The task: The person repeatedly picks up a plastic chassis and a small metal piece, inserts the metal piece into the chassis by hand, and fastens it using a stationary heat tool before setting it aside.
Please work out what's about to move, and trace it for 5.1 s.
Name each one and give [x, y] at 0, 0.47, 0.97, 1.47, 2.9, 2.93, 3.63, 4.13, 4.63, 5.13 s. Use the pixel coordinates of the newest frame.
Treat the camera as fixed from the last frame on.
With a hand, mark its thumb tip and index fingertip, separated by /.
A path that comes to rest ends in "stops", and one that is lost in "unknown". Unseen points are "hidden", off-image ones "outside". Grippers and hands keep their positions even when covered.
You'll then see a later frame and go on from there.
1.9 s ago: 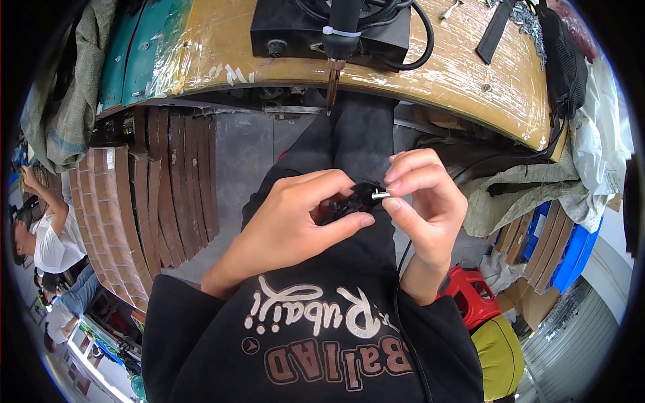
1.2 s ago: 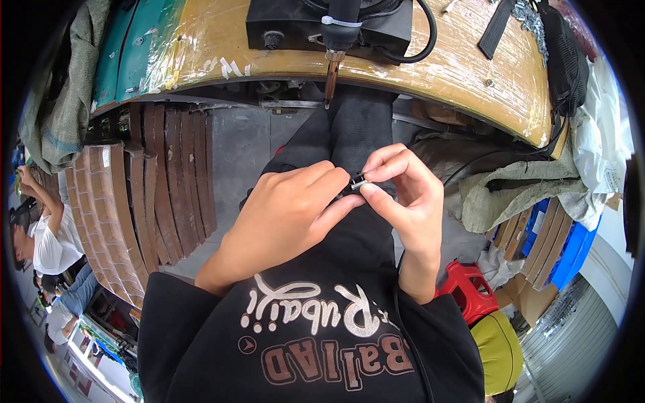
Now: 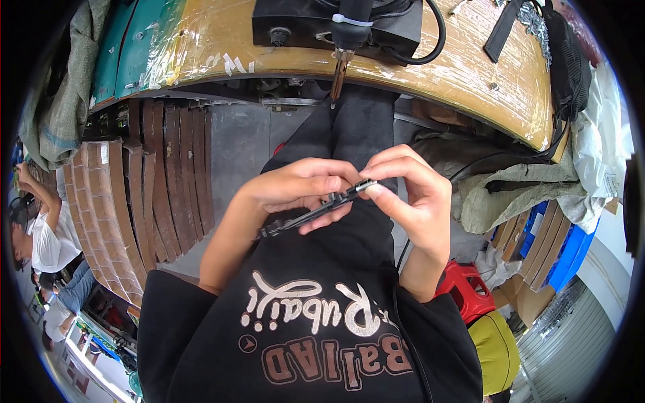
black plastic chassis: [314, 212] [313, 183] [317, 173] [316, 164] [323, 162] [327, 163] hidden hidden hidden hidden
black plastic chassis: hidden hidden hidden hidden hidden hidden hidden outside outside [165, 111]
left hand: [343, 180]/[360, 192] [329, 148]/[325, 139] [334, 131]/[325, 124] [333, 126]/[324, 118] [341, 123]/[333, 111] [342, 124]/[335, 112] [244, 102]/[259, 104] outside outside [166, 140]/[230, 79]
right hand: [372, 191]/[370, 176] [348, 177]/[348, 162] [337, 183]/[347, 164] [335, 174]/[345, 159] [343, 169]/[352, 156] [344, 171]/[352, 159] [516, 205]/[520, 205] [533, 56]/[538, 55] [527, 51]/[532, 53] [521, 115]/[527, 112]

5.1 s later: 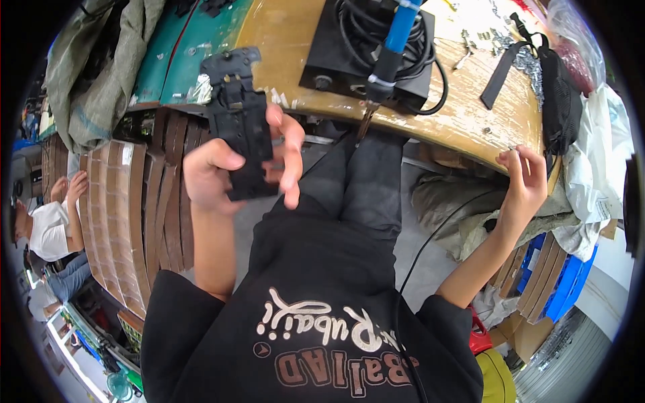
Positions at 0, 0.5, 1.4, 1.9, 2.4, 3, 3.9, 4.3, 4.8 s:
black plastic chassis: [240, 123] [351, 218] [358, 215] [357, 224] [352, 228] [321, 242] [341, 199] [341, 194] [340, 190]
small metal piece: hidden [430, 195] [395, 209] [391, 211] [386, 214] hidden hidden hidden hidden
left hand: [226, 147]/[285, 110] [358, 235]/[351, 214] [358, 234]/[347, 219] [353, 240]/[350, 222] [348, 240]/[347, 225] [344, 215]/[368, 210] [344, 161]/[344, 153] [345, 162]/[344, 152] [346, 155]/[344, 143]
right hand: [510, 152]/[515, 149] [432, 197]/[441, 187] [400, 213]/[405, 202] [401, 216]/[406, 209] [396, 218]/[403, 210] [369, 215]/[369, 206] [352, 206]/[355, 186] [351, 201]/[354, 183] [352, 197]/[355, 179]

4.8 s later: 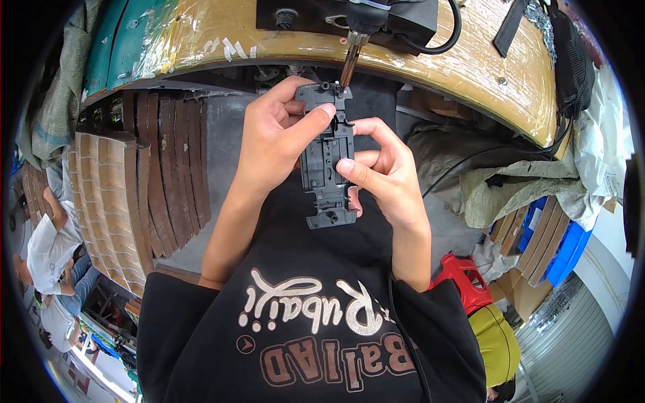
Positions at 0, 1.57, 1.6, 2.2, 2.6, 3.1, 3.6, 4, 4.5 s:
black plastic chassis: hidden outside outside outside outside outside [336, 152] [355, 179] [353, 178]
small metal piece: hidden hidden hidden hidden hidden [496, 42] [482, 142] [417, 157] [403, 151]
left hand: [331, 110]/[328, 95] [109, 17]/[116, 9] [99, 17]/[104, 10] outside outside outside [317, 190]/[309, 141] [348, 199]/[350, 167] [343, 193]/[352, 166]
right hand: [342, 162]/[344, 138] [512, 14]/[519, 5] [506, 6]/outside [508, 13]/[510, 8] [513, 13]/[517, 5] [505, 53]/[508, 36] [487, 148]/[508, 118] [427, 159]/[446, 120] [411, 157]/[434, 118]

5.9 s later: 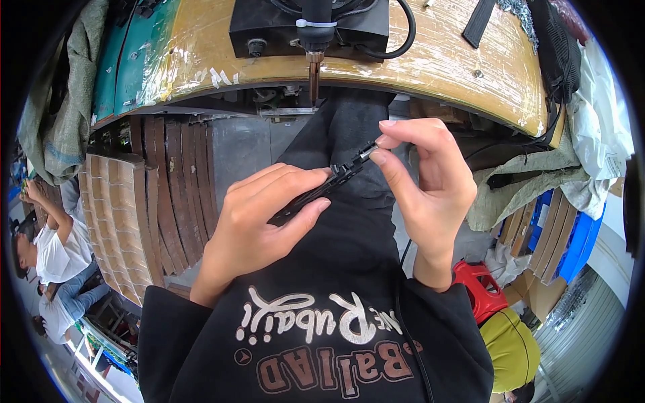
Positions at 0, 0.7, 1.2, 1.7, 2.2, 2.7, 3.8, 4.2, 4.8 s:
black plastic chassis: [321, 188] [299, 203] [304, 174] [307, 172] [302, 165] [352, 164] hidden hidden hidden
left hand: [321, 203]/[321, 179] [314, 170]/[349, 169] [308, 137]/[309, 114] [311, 143]/[308, 116] [308, 130]/[304, 112] [319, 148]/[320, 135] [187, 111]/[197, 103] [143, 49]/[144, 50] outside
right hand: [380, 152]/[387, 134] [351, 169]/[349, 157] [325, 178]/[327, 151] [324, 178]/[326, 153] [322, 170]/[326, 145] [361, 170]/[368, 156] [524, 59]/[527, 52] [510, 16]/[511, 13] [525, 74]/[521, 64]

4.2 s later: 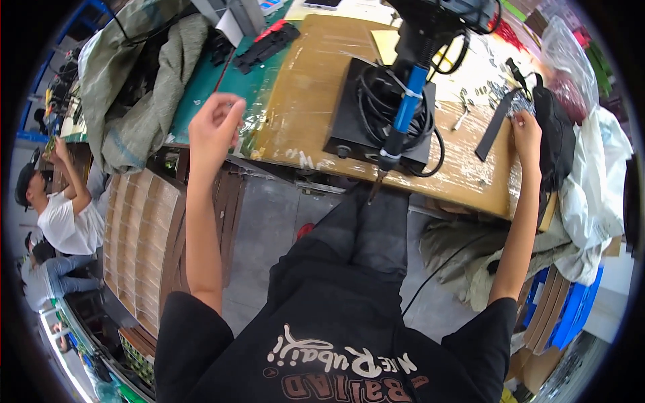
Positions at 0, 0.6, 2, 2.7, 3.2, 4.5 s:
black plastic chassis: [266, 48] [271, 43] [364, 266] [377, 268] [382, 269] [349, 246]
left hand: [242, 105]/[240, 104] [274, 52]/[261, 42] [359, 284]/[358, 267] [368, 284]/[369, 268] [374, 279]/[377, 268] [365, 220]/[361, 211]
right hand: [516, 119]/[517, 115] [520, 173]/[518, 164] [413, 262]/[423, 253] [410, 252]/[420, 247] [410, 253]/[407, 247] [362, 256]/[368, 231]

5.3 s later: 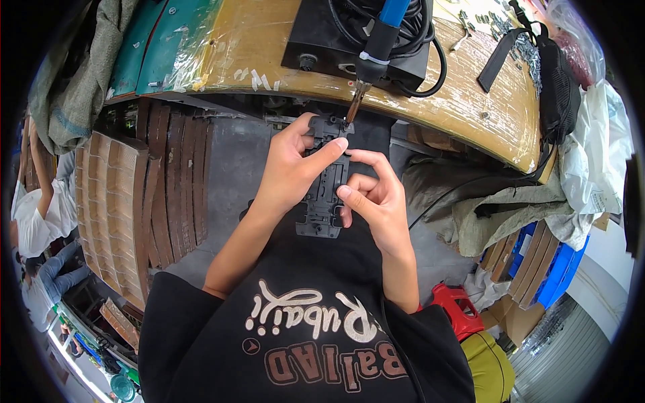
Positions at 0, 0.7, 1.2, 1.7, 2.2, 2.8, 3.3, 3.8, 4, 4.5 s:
black plastic chassis: [324, 177] [481, 207] hidden hidden hidden hidden hidden hidden hidden hidden
bunch of black plastic chassis: hidden hidden hidden hidden hidden hidden hidden [100, 28] [93, 39] [93, 26]
left hand: [344, 144]/[337, 133] [336, 175]/[335, 164] [331, 158]/[330, 150] [235, 122]/[243, 119] [93, 33]/[88, 34] unknown
right hand: [341, 190]/[347, 158] [469, 210]/[468, 219] [502, 215]/[509, 214] [531, 91]/[541, 86] [527, 65]/[535, 63] [532, 76]/[539, 69] [531, 72]/[536, 66] [531, 71]/[534, 65] [530, 72]/[533, 66] [527, 71]/[526, 65]

